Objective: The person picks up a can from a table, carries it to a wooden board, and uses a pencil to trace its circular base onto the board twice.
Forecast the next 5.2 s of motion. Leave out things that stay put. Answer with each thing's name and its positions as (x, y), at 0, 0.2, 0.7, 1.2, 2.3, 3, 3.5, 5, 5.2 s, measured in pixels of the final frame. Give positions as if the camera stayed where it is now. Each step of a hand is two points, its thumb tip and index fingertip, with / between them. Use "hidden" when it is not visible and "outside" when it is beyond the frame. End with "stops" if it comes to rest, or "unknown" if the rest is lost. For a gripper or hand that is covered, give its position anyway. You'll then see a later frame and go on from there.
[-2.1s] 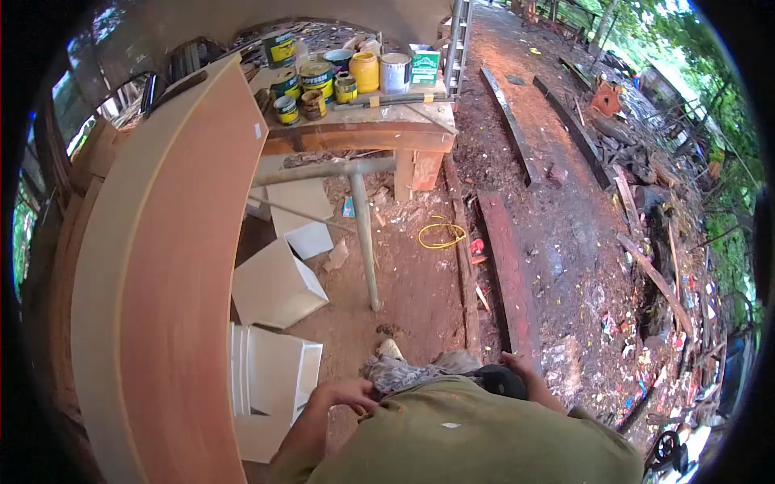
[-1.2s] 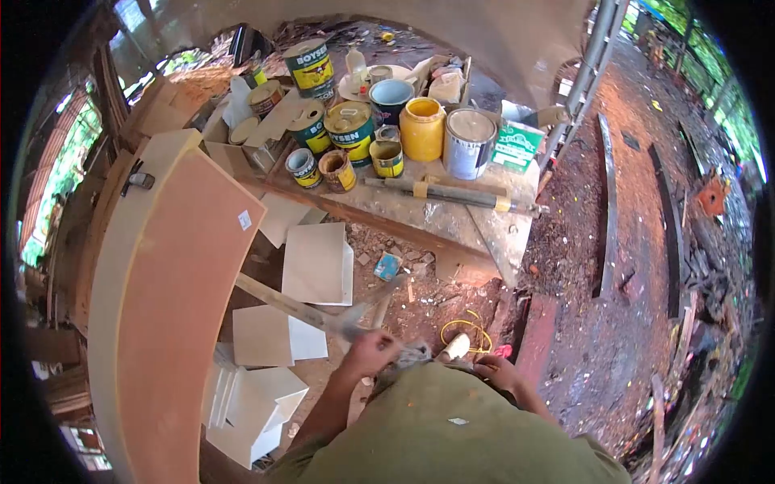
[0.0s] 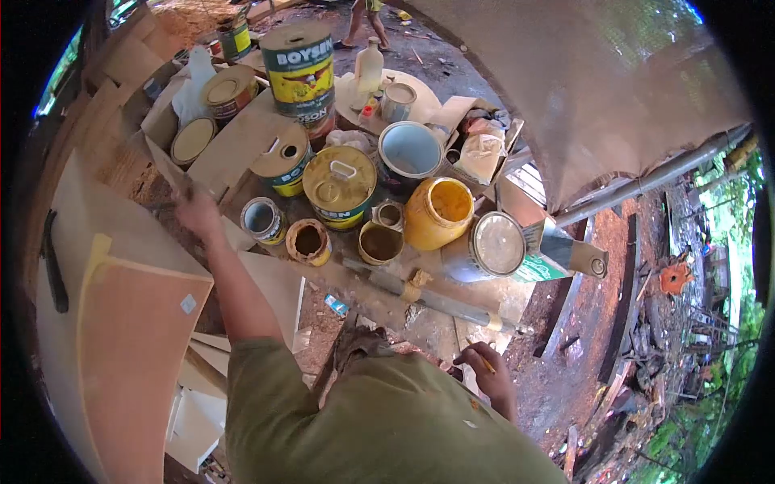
green and yellow Boysen can with open spout: (282, 160) (282, 160) (282, 160) (282, 160) (282, 160) (282, 160) (284, 155) (249, 282) (249, 306)
yellow pencil: (486, 363) (491, 345) (489, 316) (480, 335) hidden hidden (474, 302) (537, 410) (540, 417)
small brown can with tan lid: (230, 93) (230, 93) (230, 93) (227, 91) (205, 114) (186, 135) stops
left hand: (193, 185)/(189, 185) (224, 175)/(219, 179) (308, 99)/(288, 87) (242, 93)/(242, 95) (191, 123)/(200, 124) (250, 163)/(251, 175) (275, 152)/(260, 156) (183, 298)/(199, 291) (192, 331)/(206, 325)
right hand: (470, 352)/(465, 356) (471, 331)/(463, 333) (468, 307)/(466, 300) (464, 324)/(464, 320) (466, 368)/(469, 369) (460, 360)/(464, 359) (456, 297)/(453, 302) (531, 401)/(524, 404) (535, 408)/(527, 410)

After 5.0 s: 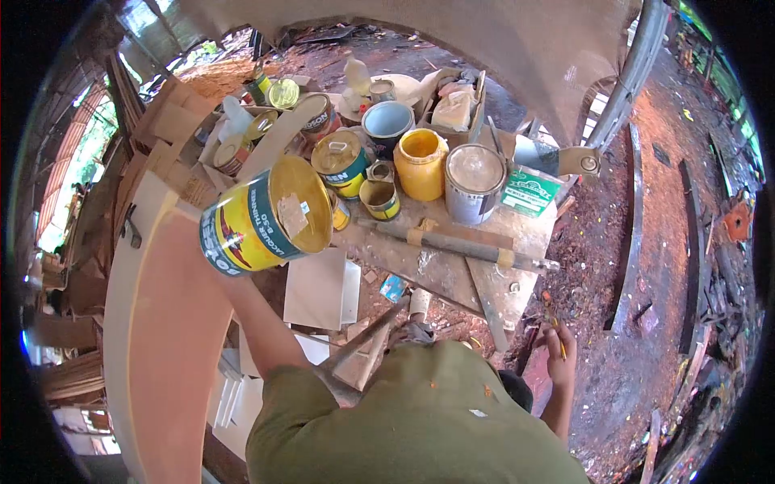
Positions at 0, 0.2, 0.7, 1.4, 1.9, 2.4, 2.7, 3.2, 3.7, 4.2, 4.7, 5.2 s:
green and yellow Boysen can with open spout: (266, 220) (268, 240) (265, 253) (241, 430) outside outside outside hidden outside outside hidden hidden
yellow pencil: (561, 344) (565, 353) (561, 343) (338, 395) outside outside outside outside outside hidden outside hidden
left hand: (216, 217)/(228, 216) (221, 243)/(232, 243) (228, 260)/(238, 263) (210, 462)/(206, 453) outside outside outside unknown
right hand: (549, 331)/(543, 337) (555, 339)/(548, 344) (547, 325)/(541, 330) (327, 413)/(306, 396) outside/(282, 475) outside outside outside outside unknown

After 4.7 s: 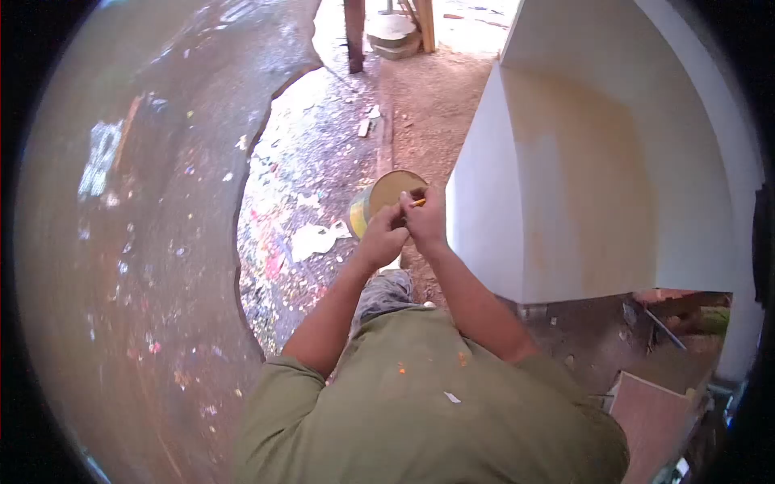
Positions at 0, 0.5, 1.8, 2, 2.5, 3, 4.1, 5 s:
green and yellow Boysen can with open spout: (387, 206) (407, 128) (404, 59) (431, 37) (496, 25) outside outside outside
yellow pencil: (418, 202) (459, 133) (454, 60) (467, 41) (522, 29) outside outside outside
left hand: (405, 229)/(412, 212) (356, 70)/(348, 54) (407, 47)/(408, 62) (431, 26)/(446, 43) outside outside outside outside/(605, 2)
right hand: (402, 194)/(410, 191) (433, 125)/(450, 127) (427, 55)/(444, 63) (448, 37)/(460, 41) (528, 30)/(519, 29) outside outside outside

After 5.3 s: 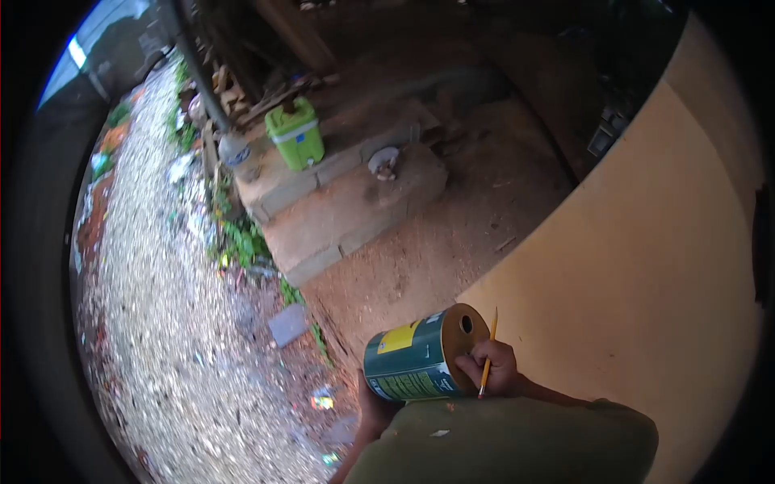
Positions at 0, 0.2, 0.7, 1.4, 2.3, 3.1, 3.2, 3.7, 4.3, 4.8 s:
green and yellow Boysen can with open spout: (424, 356) (397, 291) (347, 123) (366, 30) outside outside outside outside outside outside
yellow pencil: (488, 355) (448, 280) (375, 97) (395, 19) outside outside outside outside outside outside
left hand: (374, 368)/(395, 354) (345, 310)/(358, 305) (322, 125)/(333, 133) (345, 39)/(354, 40) outside outside outside outside outside outside
right hand: (454, 362)/(480, 364) (421, 281)/(442, 285) (358, 105)/(373, 98) (387, 21)/(391, 20) outside outside outside outside outside outside

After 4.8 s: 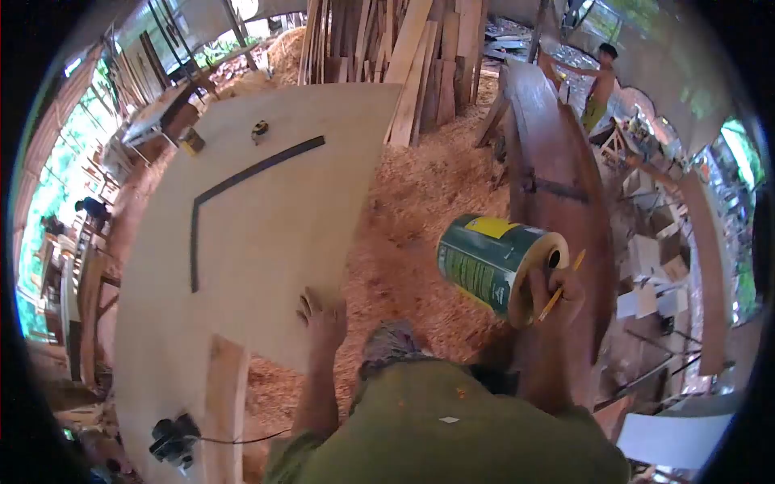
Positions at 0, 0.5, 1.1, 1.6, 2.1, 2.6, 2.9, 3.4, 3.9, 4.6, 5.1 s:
green and yellow Boysen can with open spout: (501, 267) (500, 129) (455, 48) (395, 32) (339, 29) (286, 54) (242, 68) (200, 99) (201, 113) stops
yellow pencil: (559, 288) (524, 109) (493, 40) (412, 20) (354, 22) (286, 42) (242, 55) (195, 90) (189, 119) (197, 119) (188, 105)
left hand: (340, 300)/(324, 297) (382, 145)/(372, 149) (425, 81)/(422, 87) (327, 117)/(327, 125) (331, 95)/(324, 101) (305, 75)/(289, 78) (260, 77)/(248, 86) (220, 105)/(211, 113) (217, 106)/(211, 114) (225, 112)/(226, 116) (212, 103)/(211, 108)
right hand: (533, 272)/(549, 288) (548, 120)/(554, 127) (480, 41)/(481, 41) (405, 24)/(409, 23) (348, 27)/(351, 25) (288, 44)/(286, 44) (249, 52)/(245, 55) (200, 86)/(196, 92) (188, 118)/(188, 125) (201, 118)/(197, 123) (187, 110)/(189, 111)

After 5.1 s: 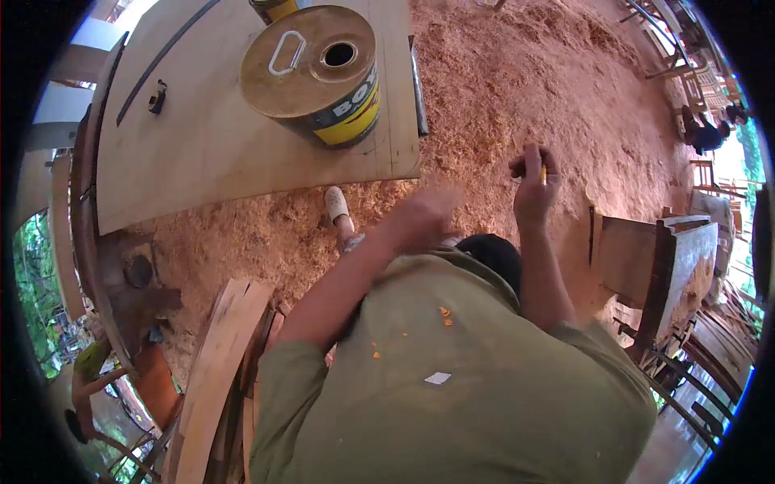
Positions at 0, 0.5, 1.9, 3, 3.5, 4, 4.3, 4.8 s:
green and yellow Boysen can with open spout: (312, 77) (312, 77) (323, 99) (321, 96) (321, 97) (318, 93) stops
yellow pencil: (544, 174) (467, 100) (407, 71) stops
left hand: (440, 205)/(431, 186) (306, 167)/(299, 154) (312, 154)/(301, 134) stops
right hand: (526, 147)/(517, 152) (445, 87)/(433, 80) (382, 64)/(376, 61) (381, 65)/(378, 65) stops

